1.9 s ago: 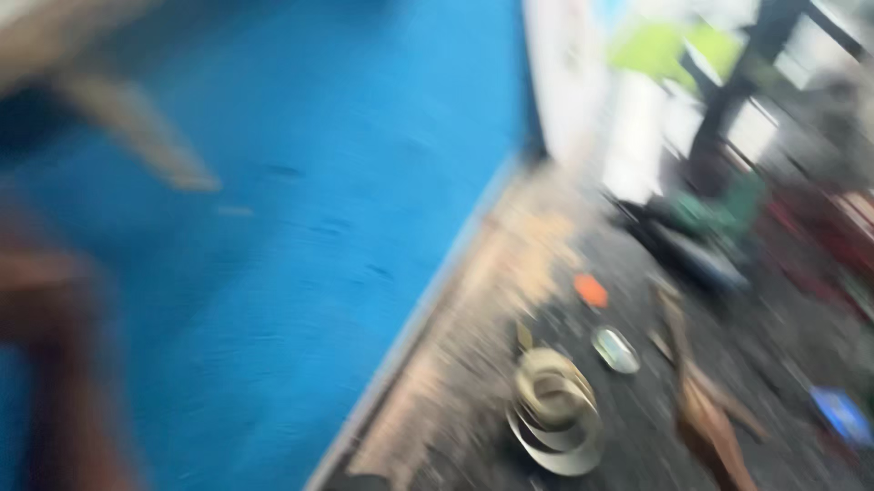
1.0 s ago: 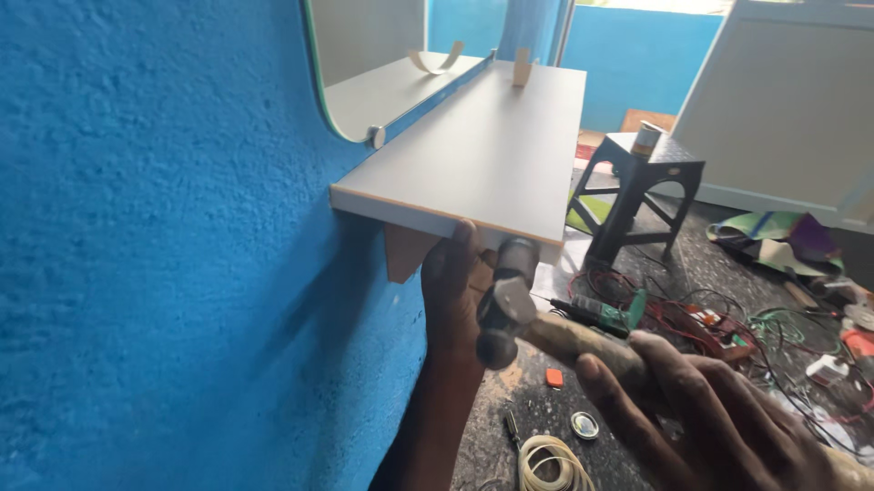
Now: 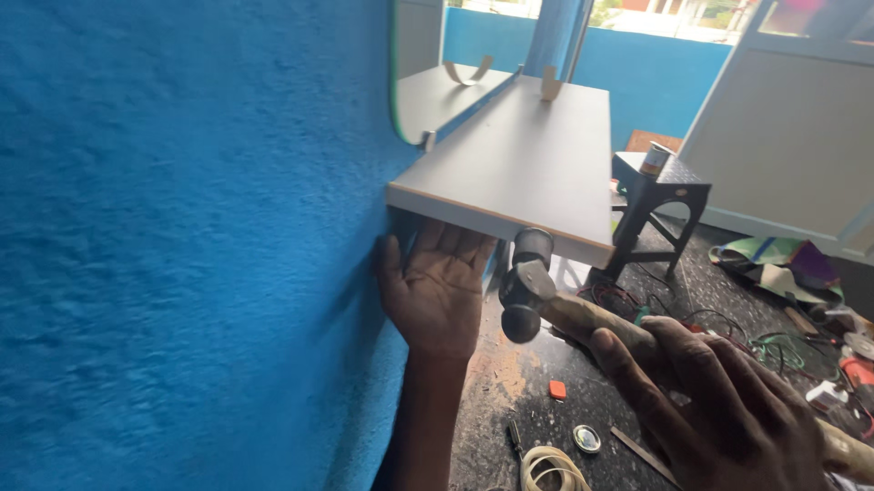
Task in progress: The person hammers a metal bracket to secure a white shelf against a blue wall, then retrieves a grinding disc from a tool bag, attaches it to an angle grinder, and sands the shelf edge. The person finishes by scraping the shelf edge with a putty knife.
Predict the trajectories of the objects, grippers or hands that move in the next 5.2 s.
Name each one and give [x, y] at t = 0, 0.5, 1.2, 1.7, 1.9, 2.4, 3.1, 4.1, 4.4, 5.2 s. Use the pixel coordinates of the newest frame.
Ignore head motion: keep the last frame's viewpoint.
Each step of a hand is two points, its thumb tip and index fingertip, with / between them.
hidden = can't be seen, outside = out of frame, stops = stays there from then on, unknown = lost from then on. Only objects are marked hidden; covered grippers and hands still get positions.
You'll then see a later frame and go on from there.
ball-peen hammer with wooden handle: [642, 348] [577, 327] [530, 304] [520, 297] [522, 303] [570, 344] [663, 383] [597, 357] [547, 324] [554, 340]
left hand: [385, 240]/[448, 196] [413, 243]/[425, 197] [383, 246]/[409, 211] [393, 238]/[424, 207] [392, 246]/[427, 209] [426, 255]/[423, 197] [394, 247]/[415, 191] [402, 248]/[422, 194] [407, 248]/[426, 204] [419, 244]/[434, 197]
right hand: [632, 400]/[607, 329] [557, 352]/[519, 293] [502, 334]/[453, 267] [512, 314]/[451, 263] [515, 326]/[453, 266] [552, 370]/[519, 306] [638, 414]/[639, 365] [569, 382]/[552, 320] [526, 344]/[479, 282] [534, 351]/[492, 286]

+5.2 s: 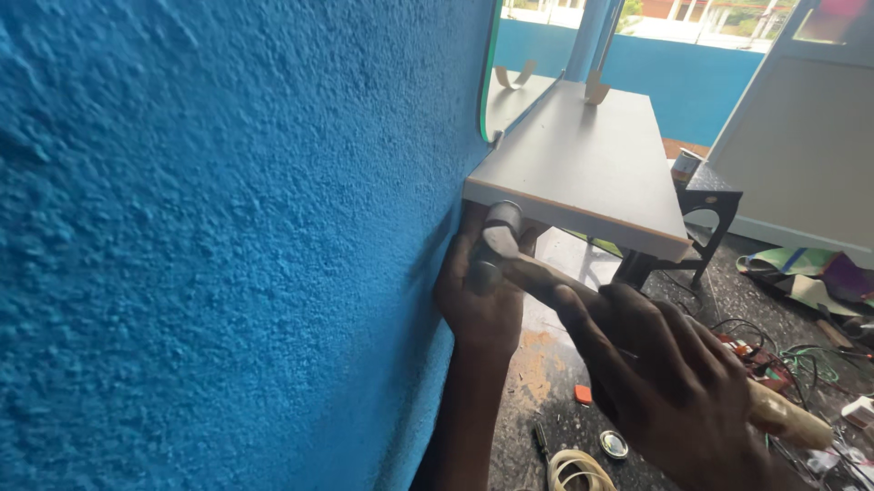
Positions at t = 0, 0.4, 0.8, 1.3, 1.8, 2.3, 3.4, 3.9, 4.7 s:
ball-peen hammer with wooden handle: [625, 331] [688, 355] [744, 378] [714, 363] [603, 299] [643, 340] [747, 387] [728, 373] [631, 330]
left hand: [485, 238]/[496, 194] [464, 243]/[480, 190] [452, 242]/[476, 189] [452, 241]/[475, 189] [451, 245]/[482, 207] [455, 242]/[477, 200] [481, 264]/[569, 229] [430, 255]/[488, 213] [447, 257]/[474, 200]
right hand: [599, 343]/[568, 278] [650, 382]/[654, 318] [714, 400]/[732, 353] [671, 382]/[679, 330] [575, 327]/[541, 267] [616, 360]/[602, 303] [724, 420]/[755, 381] [697, 393]/[708, 359] [599, 355]/[583, 297]

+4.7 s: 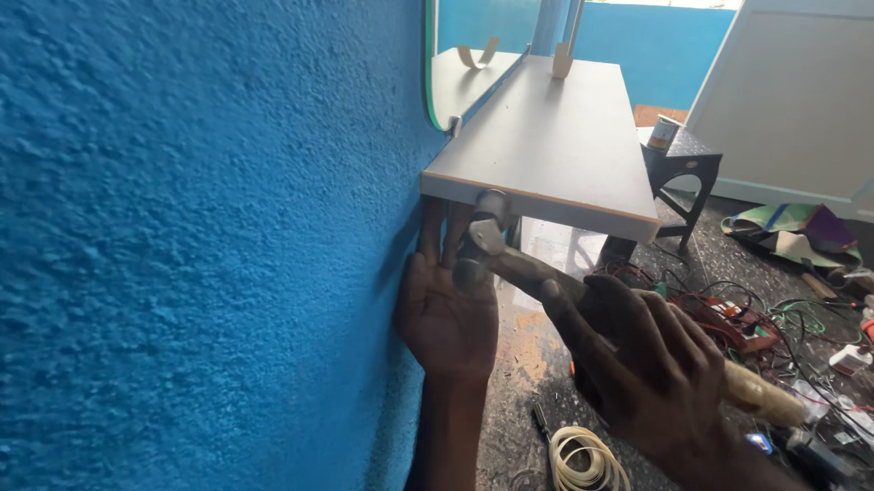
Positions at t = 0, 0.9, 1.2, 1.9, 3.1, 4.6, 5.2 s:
ball-peen hammer with wooden handle: [608, 316] [705, 358] [734, 357] [568, 294] outside outside outside
left hand: [414, 257]/[438, 193] [406, 255]/[427, 197] [400, 256]/[425, 199] [406, 253]/[430, 217] unknown
right hand: [578, 344]/[554, 287] [668, 374]/[677, 333] [676, 385]/[697, 337] [533, 318]/[491, 261] outside outside outside

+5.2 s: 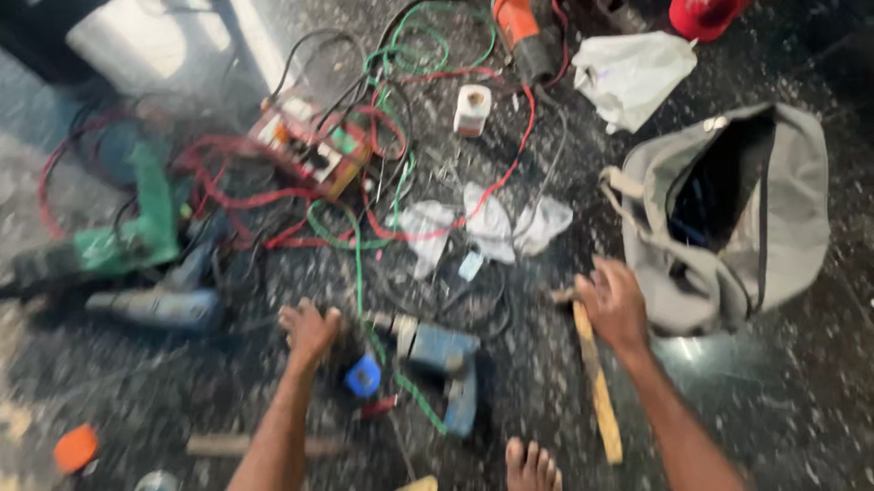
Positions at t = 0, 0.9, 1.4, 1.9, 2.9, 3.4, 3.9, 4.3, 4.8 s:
orange angle grinder: [522, 30] [529, 45] [615, 261] [550, 394] [480, 405] [486, 402] [481, 407] [477, 418] [479, 406]
worn beige sanding disc: hidden outside [625, 221] [506, 344] [432, 372] [434, 369] [428, 374] [432, 388] [427, 358]
small blue electric drill: [440, 357] [440, 357] [429, 360] [306, 379] [296, 378] stops
blue tape measure: [362, 378] [362, 378] [362, 378] [256, 385] [230, 382] stops
left hand: [349, 303]/[302, 296] [366, 315]/[345, 305] [484, 344]/[423, 327] [394, 351]/[363, 332] [453, 351]/[423, 353] [459, 348]/[427, 350] [454, 360]/[435, 349] [452, 362]/[426, 348] [450, 349]/[426, 338]
right hand: [581, 281]/[598, 257] [550, 94]/[547, 101] [610, 278]/[608, 237] [545, 391]/[527, 372] [383, 324]/[407, 329] [384, 327]/[406, 329] [391, 336]/[388, 325] [349, 388]/[362, 391] [427, 342]/[440, 322]

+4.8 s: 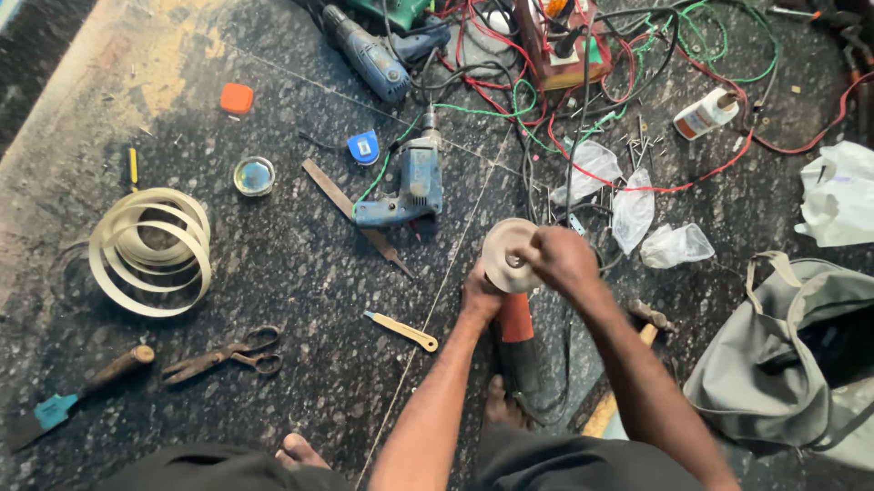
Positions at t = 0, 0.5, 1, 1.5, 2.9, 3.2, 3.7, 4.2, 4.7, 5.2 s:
worn beige sanding disc: [512, 255] [510, 254] [510, 253] [512, 256] [700, 479] [726, 482] stops
grey fabric tool bag: [789, 355] [789, 355] [789, 355] [789, 355] [789, 355] [789, 355] [801, 342] [785, 381] [819, 380] [807, 381]
left hand: [516, 274]/[502, 253] [515, 270]/[501, 252] [516, 274]/[509, 253] [472, 254]/[478, 252] [591, 304]/[584, 301] [592, 302]/[587, 298] [726, 322]/[730, 305] [706, 373]/[731, 335] [712, 402]/[726, 345] [690, 389]/[699, 344]
right hand: [515, 248]/[535, 245] [513, 262]/[516, 243] [515, 265]/[518, 243] [559, 244]/[553, 243] [674, 478]/[697, 477] [736, 487]/outside [685, 349]/[684, 332] [776, 433]/[785, 447] [766, 444]/[779, 433] [793, 409]/[799, 416]

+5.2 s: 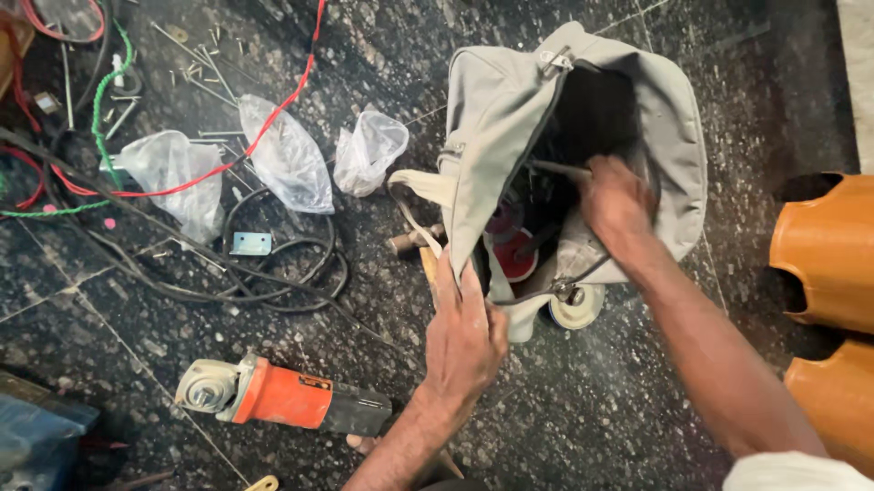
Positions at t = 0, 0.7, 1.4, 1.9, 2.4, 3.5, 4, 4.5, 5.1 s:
grey fabric tool bag: [571, 170] [570, 163] [563, 168] [566, 174] [559, 171] [534, 170] [545, 166] stops
red and white polishing wheel: [515, 255] [515, 255] [577, 151] [538, 259] [500, 364] stops
left hand: [488, 307]/[461, 259] [530, 315]/[482, 262] [496, 315]/[456, 266] [500, 328]/[465, 273] [482, 304]/[440, 258] [445, 287]/[419, 247] [484, 292]/[483, 254] [495, 292]/[488, 288] [451, 265]/[437, 263]
right hand: [584, 178]/[592, 174] [569, 233]/[578, 218] [584, 151]/[611, 142] [503, 387]/[505, 372] [537, 212]/[524, 208] [505, 211]/[498, 200] [558, 264]/[540, 244] [552, 217]/[548, 204] [561, 161]/[563, 163]

